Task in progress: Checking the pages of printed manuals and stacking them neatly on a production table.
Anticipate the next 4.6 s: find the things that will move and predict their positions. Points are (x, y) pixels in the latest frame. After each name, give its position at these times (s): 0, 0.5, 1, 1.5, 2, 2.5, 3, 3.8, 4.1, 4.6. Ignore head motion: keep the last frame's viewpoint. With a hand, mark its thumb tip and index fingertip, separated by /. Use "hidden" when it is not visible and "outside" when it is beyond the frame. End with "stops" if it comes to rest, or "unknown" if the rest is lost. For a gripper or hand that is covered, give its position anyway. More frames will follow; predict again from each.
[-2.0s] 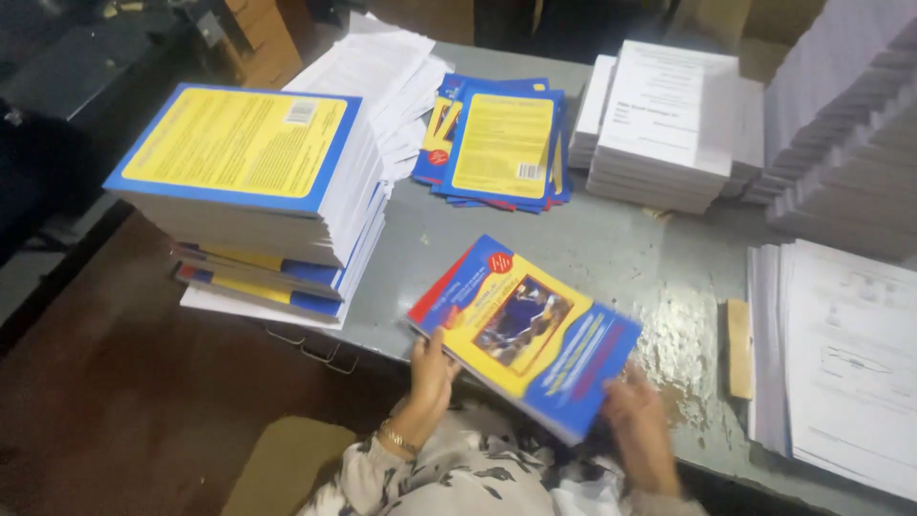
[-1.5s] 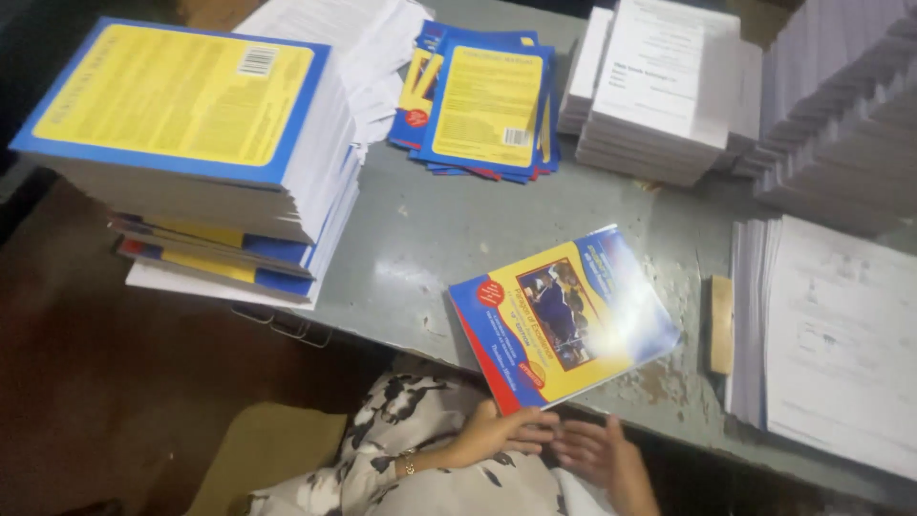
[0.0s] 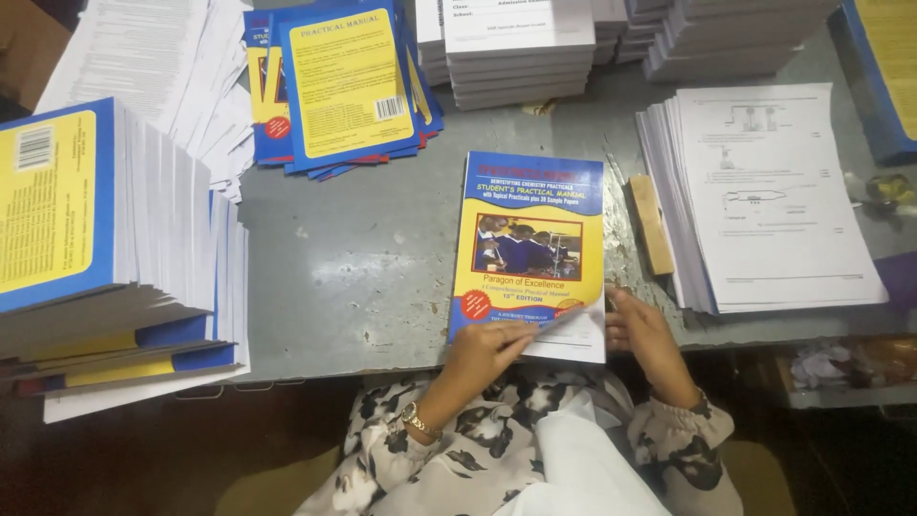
blue and yellow front cover with photo: (529, 249) (531, 248) (530, 246) (504, 217) (406, 223) (388, 238) (367, 264) (332, 257) (274, 67) (343, 72)
left hand: (531, 341)/(533, 336) (526, 329)/(518, 318) (525, 323)/(512, 313) (469, 306)/(459, 299) (363, 304)/(314, 286) (338, 232)/(322, 240) (312, 290)/(299, 301) (269, 331)/(243, 321) (251, 158)/(244, 139) (438, 161)/(438, 135)
right hand: (612, 293)/(604, 290) (587, 315)/(602, 286) (620, 306)/(634, 283) (568, 140)/(598, 120) (472, 182)/(474, 153) (479, 177)/(478, 151) (482, 175)/(481, 149) (482, 176)/(485, 148) (542, 201)/(523, 180) (585, 378)/(565, 382)

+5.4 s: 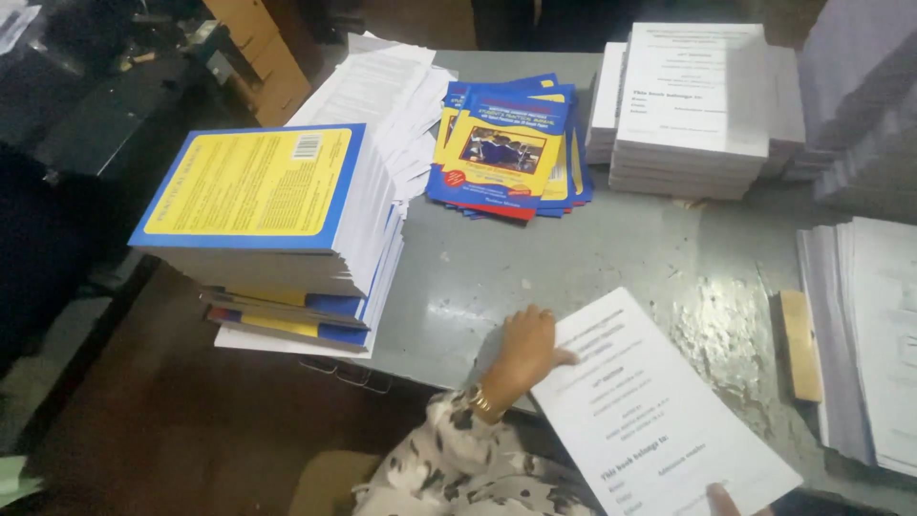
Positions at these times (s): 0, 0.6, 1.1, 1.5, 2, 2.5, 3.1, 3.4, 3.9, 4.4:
printed manual (white page block): (662, 416) (617, 414) (653, 361) (661, 368) (658, 370) (625, 351) (605, 339) (605, 337) stops
yellow and blue back cover with barcode: hidden hidden hidden hidden hidden (622, 345) (605, 339) (604, 336) (601, 331) (601, 329)
left hand: (575, 361)/(554, 328) (508, 426)/(512, 427) (515, 336)/(518, 314) (525, 348)/(504, 319) (517, 338)/(523, 319) (580, 223)/(590, 229) (571, 257)/(573, 229) (569, 268)/(575, 245) (583, 248)/(579, 243) (571, 235)/(576, 218)

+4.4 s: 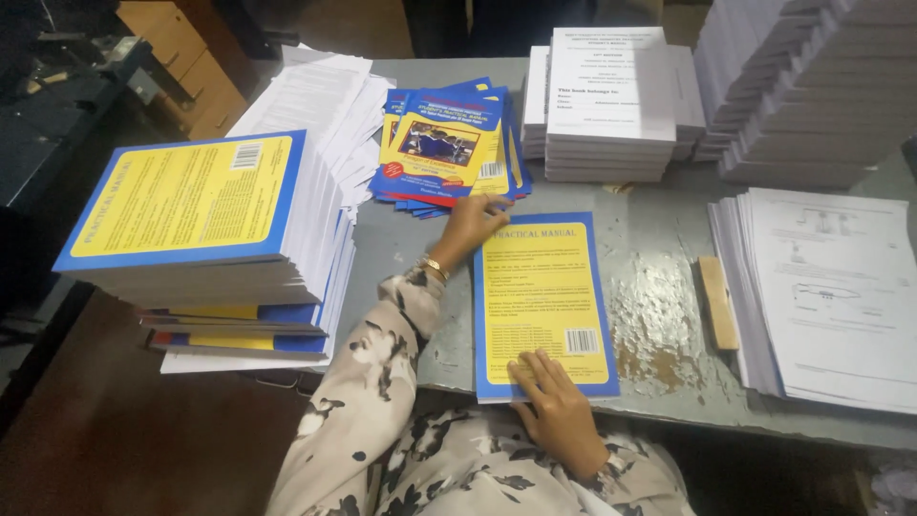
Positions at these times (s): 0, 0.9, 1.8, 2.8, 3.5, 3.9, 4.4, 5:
printed manual (white page block): (543, 305) (533, 303) (536, 302) (533, 311) (535, 309) (519, 310) (537, 303) (567, 342)
yellow and blue back cover with barcode: (543, 304) (644, 278) (732, 266) (763, 237) (727, 65) (447, 138) (450, 149) (450, 149)
left hand: (509, 221)/(513, 205) (550, 338)/(550, 304) (548, 341)/(544, 303) (542, 299)/(535, 260) (528, 289)/(534, 276) (475, 348)/(476, 340) (499, 382)/(497, 411) (380, 303)/(445, 290)
right hand: (512, 400)/(510, 365) (674, 358)/(669, 387) (814, 335)/(815, 323) (849, 268)/(871, 256) (733, 226)/(736, 222) (429, 196)/(410, 181) (523, 425)/(502, 352) (686, 341)/(678, 317)

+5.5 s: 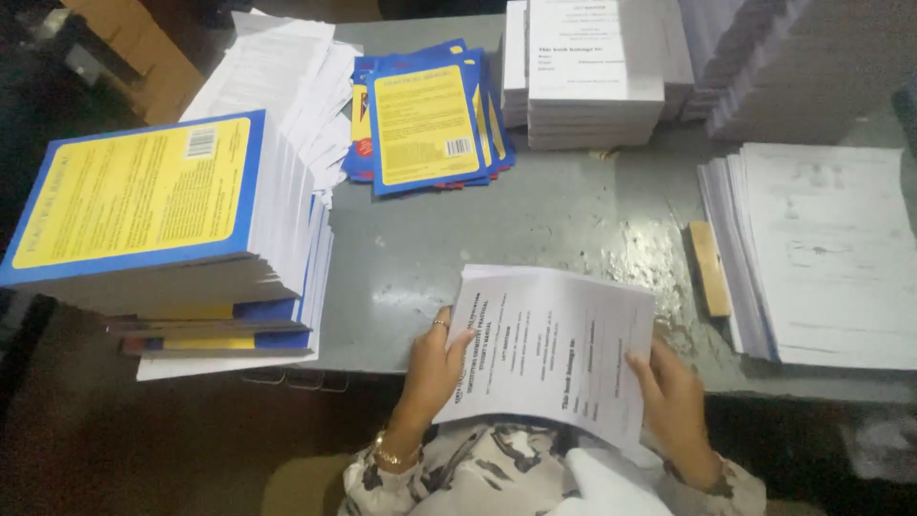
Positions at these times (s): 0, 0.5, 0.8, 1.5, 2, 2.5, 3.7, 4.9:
printed manual (white page block): (550, 351) (561, 312) (564, 308) (556, 322) (555, 258) (595, 45) (595, 42) (598, 53)
left hand: (473, 330)/(469, 318) (458, 322)/(441, 294) (447, 312)/(449, 301) (443, 335)/(451, 323) (451, 284)/(457, 271) (513, 49)/(504, 54) (527, 28)/(514, 36) (516, 43)/(514, 51)
right hand: (633, 358)/(629, 344) (633, 326)/(645, 302) (648, 316)/(663, 311) (641, 341)/(643, 324) (649, 298)/(644, 280) (708, 49)/(720, 51) (689, 51)/(701, 56) (685, 71)/(698, 68)

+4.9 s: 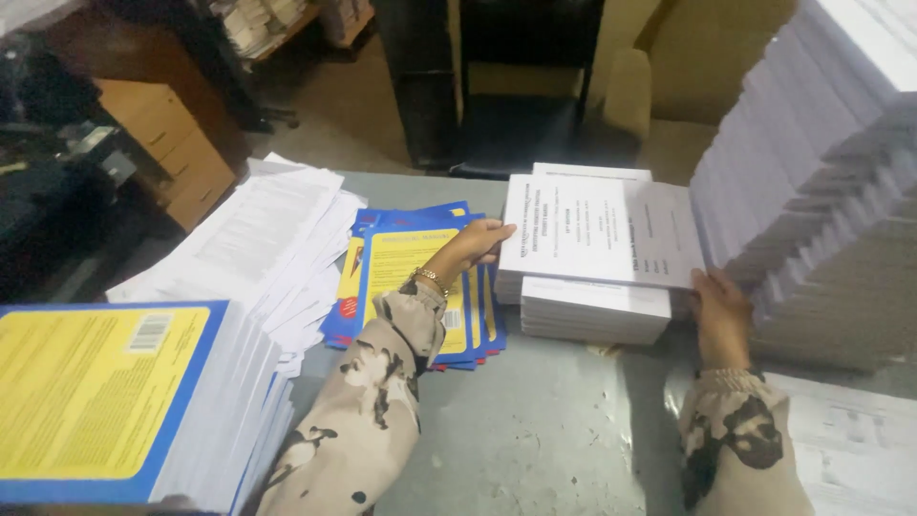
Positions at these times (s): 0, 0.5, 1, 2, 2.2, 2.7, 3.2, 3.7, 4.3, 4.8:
printed manual (white page block): (86, 394) (86, 394) (94, 386) outside outside (546, 492) (557, 507) outside (546, 508) (555, 513)
blue and yellow front cover with photo: hidden hidden hidden hidden hidden outside outside outside (506, 493) (406, 501)
left hand: (516, 228)/(514, 229) (318, 452)/(310, 442) (194, 479)/(176, 446) outside outside outside outside outside outside outside
right hand: (691, 272)/(706, 267) (646, 334)/(636, 330) (542, 512)/(528, 491) outside outside outside outside outside (575, 442)/(592, 411) (487, 434)/(505, 392)

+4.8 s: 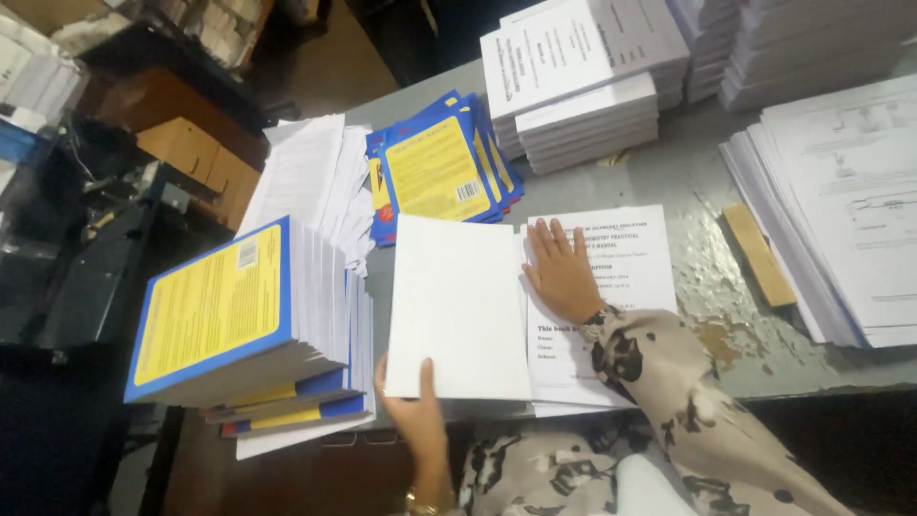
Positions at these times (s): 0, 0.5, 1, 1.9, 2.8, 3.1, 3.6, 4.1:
printed manual (white page block): (602, 308) (596, 299) (605, 304) (613, 407) (591, 320) (597, 319) (586, 326) (583, 335)
blue and yellow front cover with photo: (457, 308) (364, 279) (427, 165) (422, 177) stops
left hand: (429, 364)/(388, 357) (382, 362)/(398, 373) (487, 216)/(470, 196) (485, 402)/(470, 434) (478, 341)/(456, 313) (477, 340)/(468, 331) (476, 346)/(466, 337) (485, 353)/(480, 342)
right hand: (522, 262)/(528, 224) (524, 255)/(525, 230) (617, 455)/(598, 447) (701, 433)/(697, 412) (678, 329)/(704, 273) (678, 312)/(693, 298) (672, 318)/(675, 300) (683, 334)/(691, 291)

